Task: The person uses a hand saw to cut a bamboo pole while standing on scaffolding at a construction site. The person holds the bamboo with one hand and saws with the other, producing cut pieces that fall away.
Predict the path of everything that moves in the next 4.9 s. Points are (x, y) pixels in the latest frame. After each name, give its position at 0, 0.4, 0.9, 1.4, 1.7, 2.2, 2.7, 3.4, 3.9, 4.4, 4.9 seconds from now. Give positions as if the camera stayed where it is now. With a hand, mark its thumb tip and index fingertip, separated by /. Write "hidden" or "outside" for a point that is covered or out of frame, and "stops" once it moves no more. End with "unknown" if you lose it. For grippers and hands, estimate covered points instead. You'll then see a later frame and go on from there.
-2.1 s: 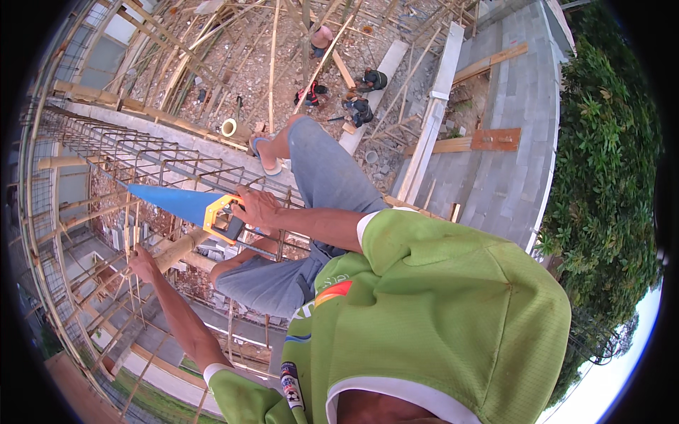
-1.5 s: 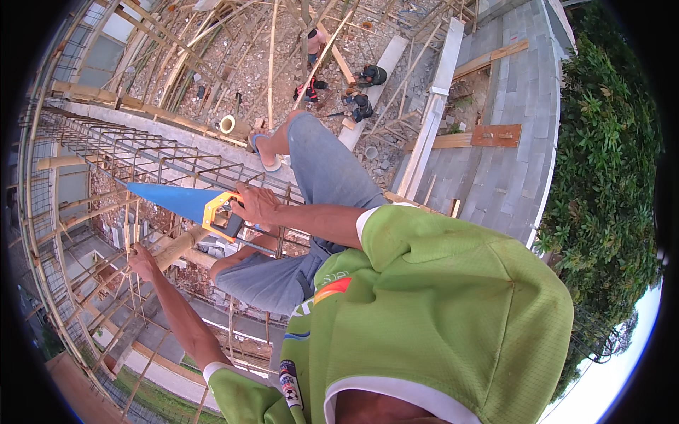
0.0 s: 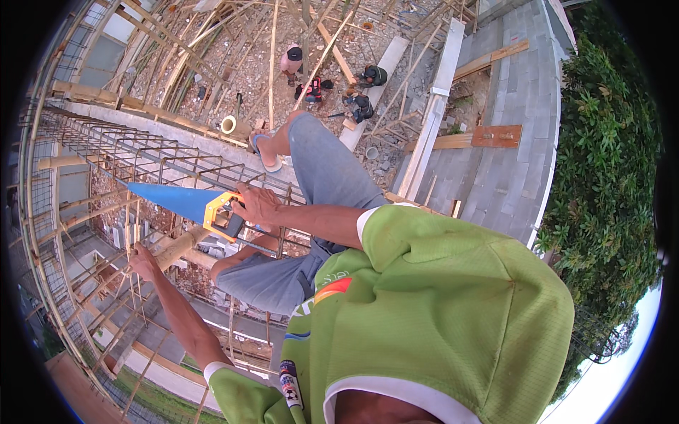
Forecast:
left hand: (137, 242)/(136, 247) (137, 241)/(137, 248) (143, 239)/(142, 247) (148, 239)/(148, 245) (142, 239)/(141, 243) (144, 238)/(143, 242) (143, 244)/(138, 248) (161, 241)/(146, 246) (162, 245)/(147, 251) (159, 248)/(142, 251) (152, 246)/(138, 249)
right hand: (234, 207)/(243, 193) (235, 206)/(243, 193) (235, 206)/(244, 192) (239, 203)/(247, 188) (241, 197)/(245, 178) (241, 198)/(244, 177) (237, 202)/(241, 184) (239, 196)/(240, 178) (238, 201)/(241, 185) stops

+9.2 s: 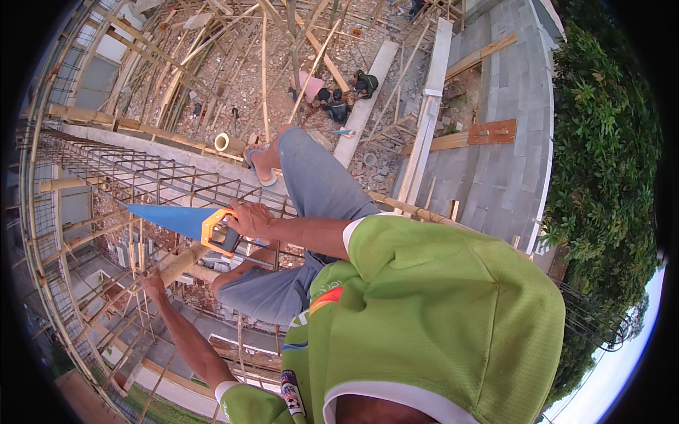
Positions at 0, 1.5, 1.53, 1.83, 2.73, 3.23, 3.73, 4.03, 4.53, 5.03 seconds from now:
left hand: (154, 268)/(143, 271) (159, 272)/(143, 276) (161, 271)/(144, 273) (160, 276)/(147, 276) (158, 275)/(151, 278) (164, 274)/(159, 278) (164, 275)/(148, 277) stops

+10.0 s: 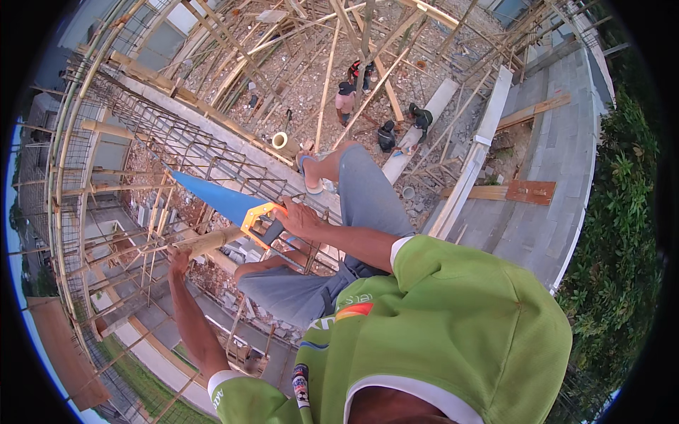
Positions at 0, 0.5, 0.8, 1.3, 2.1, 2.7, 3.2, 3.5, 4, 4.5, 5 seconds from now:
blue hand saw with yellow handle: (230, 205) (233, 200) (230, 203) (229, 207) (238, 193) (238, 194) (233, 199) (232, 201) (227, 206) (235, 199) (237, 200)
left hand: (191, 245)/(176, 242) (195, 243)/(174, 241) (196, 247)/(174, 244) (198, 244)/(174, 242) (202, 233)/(181, 230) (202, 235)/(180, 231) (198, 241)/(176, 239) (198, 243)/(175, 238) (198, 243)/(174, 239) (201, 242)/(177, 237) (213, 121)/(199, 96)
right hand: (278, 211)/(289, 205) (280, 209)/(290, 201) (278, 211)/(289, 205) (282, 208)/(290, 196) (287, 200)/(293, 196) (286, 204)/(295, 192) (282, 207)/(290, 195) stops

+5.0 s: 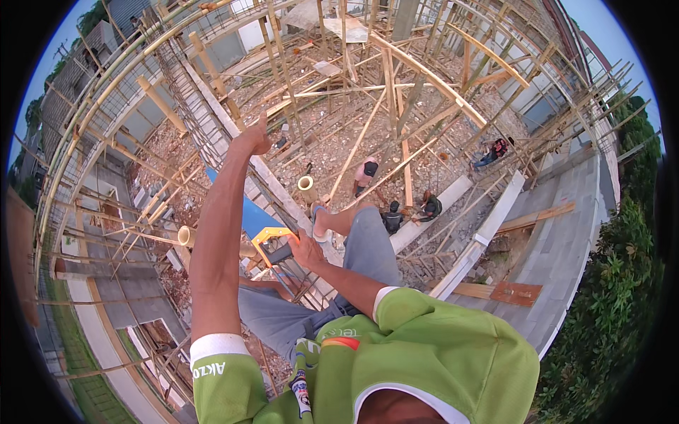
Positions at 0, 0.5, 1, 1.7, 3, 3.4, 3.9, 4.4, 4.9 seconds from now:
blue hand saw with yellow handle: (253, 217) (236, 199) (228, 195) (249, 217) stops
left hand: (263, 140)/(259, 113) (307, 114)/(301, 89) (301, 113)/(295, 88) (192, 225)/(184, 221) (190, 217)/(189, 229) (190, 217)/(188, 227) stops

